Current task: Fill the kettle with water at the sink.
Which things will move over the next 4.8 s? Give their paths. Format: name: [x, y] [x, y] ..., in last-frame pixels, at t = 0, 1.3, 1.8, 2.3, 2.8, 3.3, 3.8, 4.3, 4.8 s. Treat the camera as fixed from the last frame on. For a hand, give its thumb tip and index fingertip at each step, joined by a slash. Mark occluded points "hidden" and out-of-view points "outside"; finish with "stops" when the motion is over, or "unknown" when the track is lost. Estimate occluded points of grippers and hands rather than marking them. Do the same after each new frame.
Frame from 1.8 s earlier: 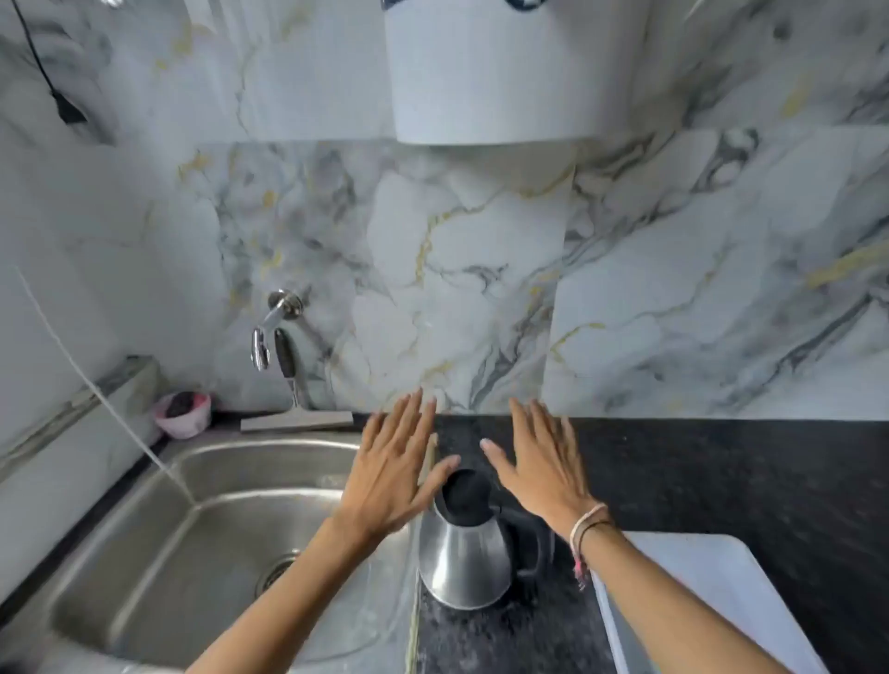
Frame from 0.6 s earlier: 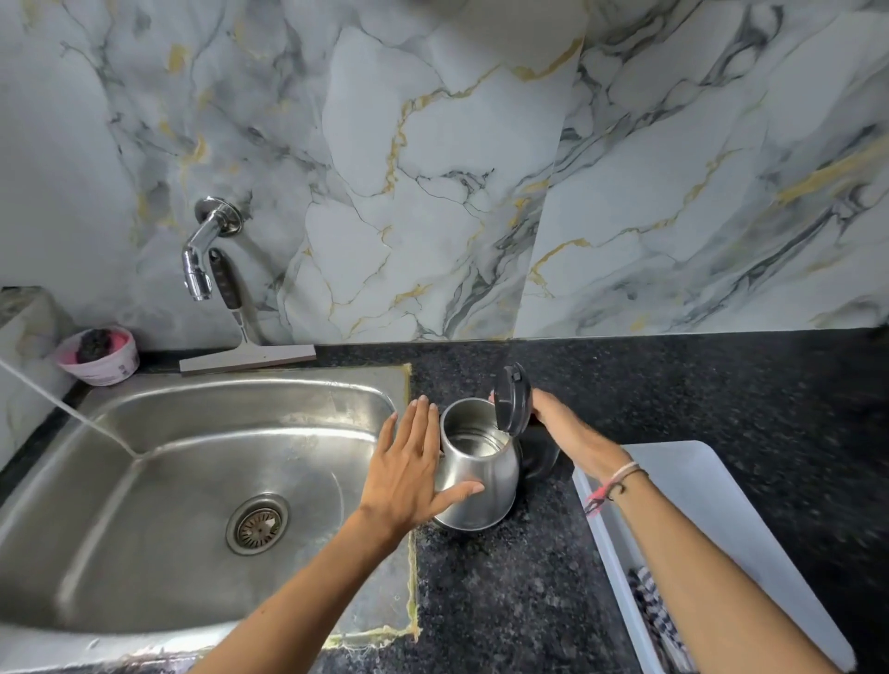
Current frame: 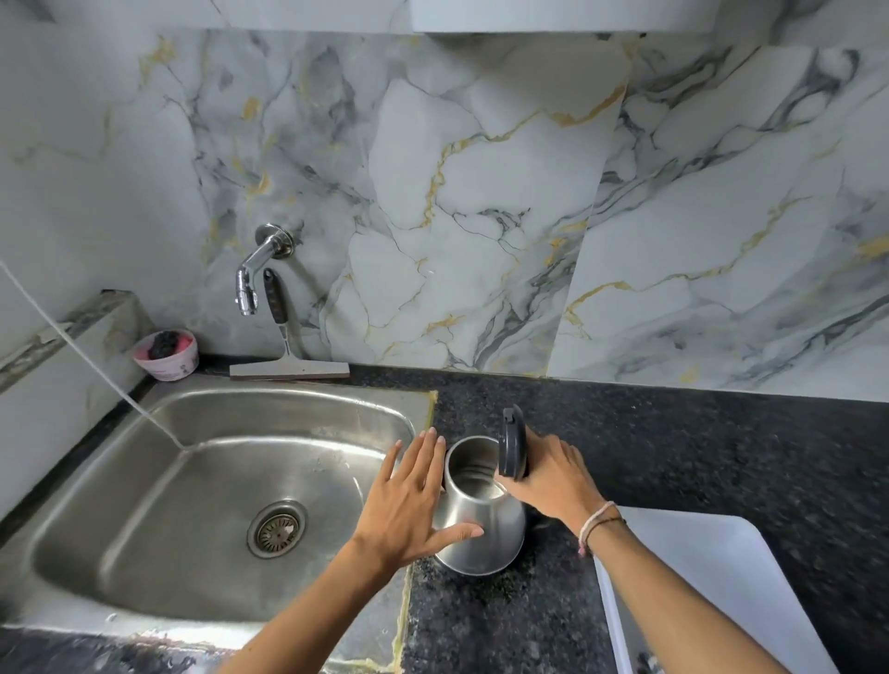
stainless steel kettle with black lid: [482, 514] [234, 390] [246, 374] [262, 371] [254, 373] [251, 373] [251, 379] stops
left hand: [480, 528]/[438, 441] [235, 308]/[234, 309] [254, 298]/[228, 312] [252, 304]/[255, 302] [252, 305]/[258, 302] [252, 304]/[261, 303] [248, 305]/[261, 300] [248, 306]/[261, 299] [247, 304]/[251, 306]
right hand: [496, 472]/[510, 436] [264, 364]/[295, 350] [272, 346]/[302, 337] [287, 344]/[314, 336] [276, 345]/[304, 337] [267, 342]/[300, 337] stops

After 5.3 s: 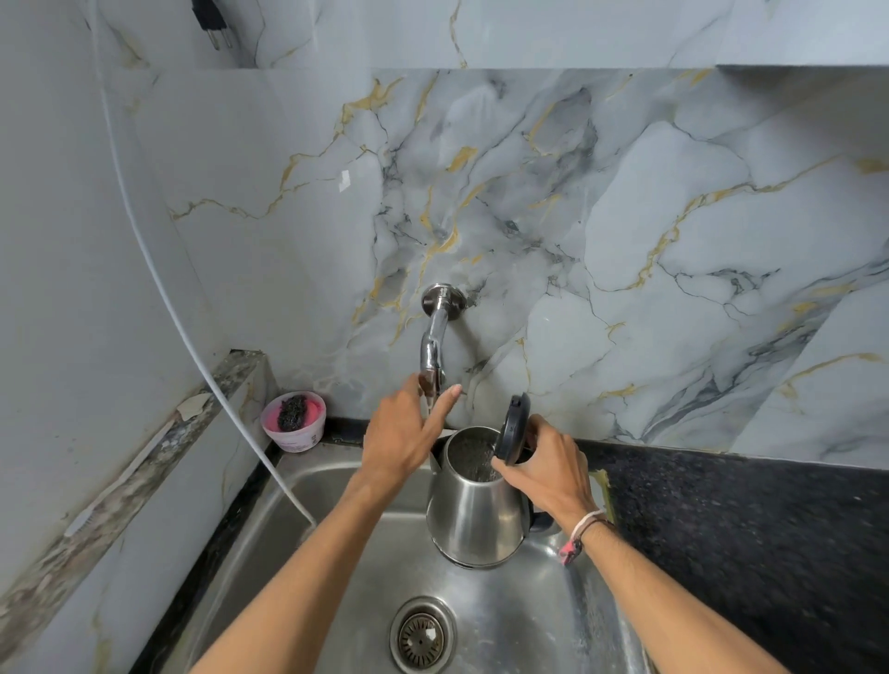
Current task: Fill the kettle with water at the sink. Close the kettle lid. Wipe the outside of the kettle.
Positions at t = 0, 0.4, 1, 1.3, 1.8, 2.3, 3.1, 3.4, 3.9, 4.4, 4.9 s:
stainless steel kettle with black lid: [478, 503] [609, 574] outside outside outside outside outside outside outside outside outside
dark and white checkered cloth: hidden hidden outside outside outside outside outside outside outside [738, 651] outside
left hand: [464, 398]/[433, 395] [620, 606]/[555, 487] outside/[758, 632] outside/[782, 627] outside/[823, 620] outside/[881, 649] outside outside outside [676, 589]/[705, 572] outside
right hand: [494, 458]/[520, 446] [632, 528]/[658, 503] outside/[886, 637] outside outside/[845, 598] outside outside outside [814, 639]/[770, 564] [806, 615]/[769, 536] [794, 605]/[764, 542]

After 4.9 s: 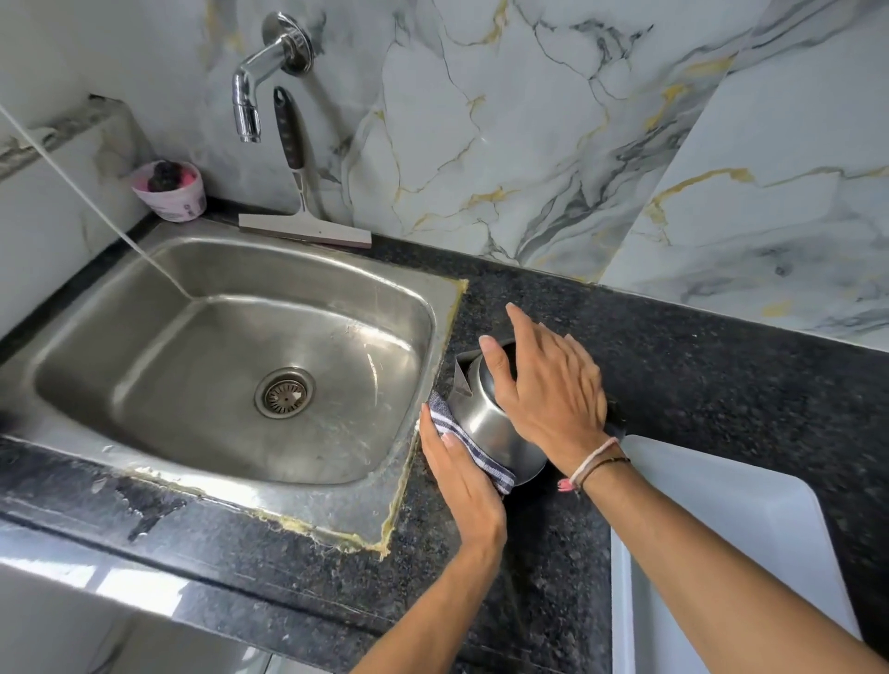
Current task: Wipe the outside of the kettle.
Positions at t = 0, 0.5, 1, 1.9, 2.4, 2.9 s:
stainless steel kettle with black lid: [497, 424] [500, 428] [509, 426] [493, 423] [495, 414] [518, 419]
dark and white checkered cloth: [467, 443] [457, 403] [401, 403] [476, 381] [474, 373] [454, 423]
left hand: [445, 432]/[425, 406] [445, 368]/[462, 351] [389, 378]/[403, 374] [471, 347]/[496, 340] [471, 334]/[484, 320] [433, 379]/[423, 351]
right hand: [490, 340]/[516, 309] [481, 347]/[509, 322] [490, 384]/[503, 348] [510, 336]/[544, 291] [520, 323]/[544, 300] [539, 310]/[524, 314]

